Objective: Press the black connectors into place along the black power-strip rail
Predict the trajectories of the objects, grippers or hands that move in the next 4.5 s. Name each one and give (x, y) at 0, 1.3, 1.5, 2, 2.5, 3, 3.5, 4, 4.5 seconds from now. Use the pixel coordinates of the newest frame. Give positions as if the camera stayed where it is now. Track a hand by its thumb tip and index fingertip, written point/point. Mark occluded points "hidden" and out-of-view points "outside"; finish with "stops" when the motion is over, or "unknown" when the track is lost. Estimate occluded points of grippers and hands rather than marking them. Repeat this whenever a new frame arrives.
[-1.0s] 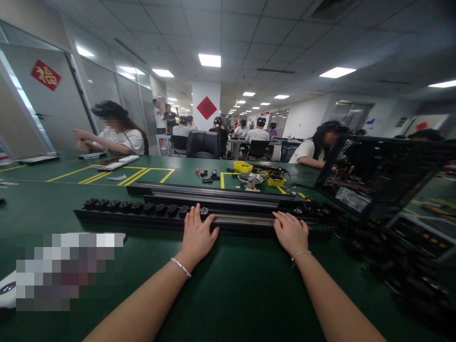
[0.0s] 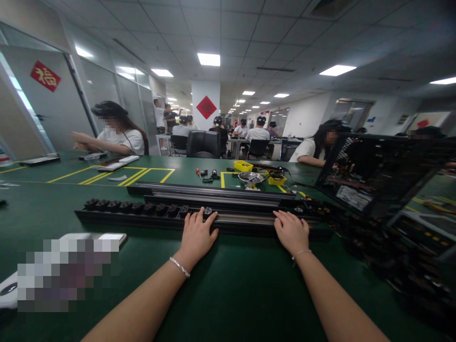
small black connector: (208, 213) (215, 214) (216, 214) (218, 214) (220, 214) (221, 214) stops
right hand: (278, 219)/(273, 213) (278, 219)/(273, 213) (279, 219)/(273, 213) (278, 219)/(273, 213) (279, 219)/(273, 213) (278, 219)/(273, 213) (243, 230)/(235, 219) (237, 233)/(227, 220) (239, 232)/(227, 220)

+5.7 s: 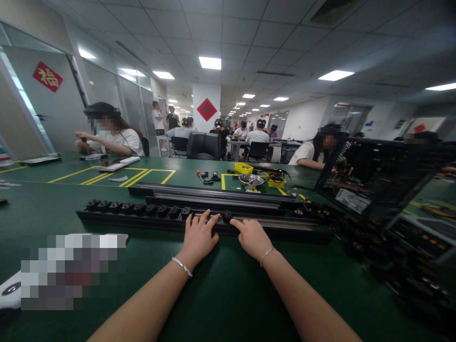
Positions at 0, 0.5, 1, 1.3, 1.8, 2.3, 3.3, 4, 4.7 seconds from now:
small black connector: (227, 217) (228, 216) (229, 216) (230, 217) (232, 216) (233, 217) (235, 217) (238, 217) (240, 217)
right hand: (242, 233)/(230, 222) (242, 233)/(232, 222) (242, 234)/(233, 223) (243, 234)/(233, 223) (244, 234)/(235, 223) (247, 234)/(237, 223) (248, 234)/(239, 224) (253, 235)/(241, 223) (254, 234)/(243, 224)

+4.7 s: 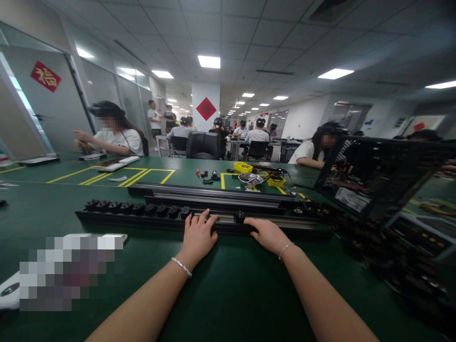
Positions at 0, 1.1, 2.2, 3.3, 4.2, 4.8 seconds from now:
small black connector: (239, 217) (242, 217) (245, 217) (245, 216) (254, 216) (257, 217)
right hand: (253, 233)/(242, 223) (256, 233)/(245, 223) (259, 234)/(248, 222) (259, 233)/(248, 223) (248, 214)/(255, 210) (251, 214)/(256, 211)

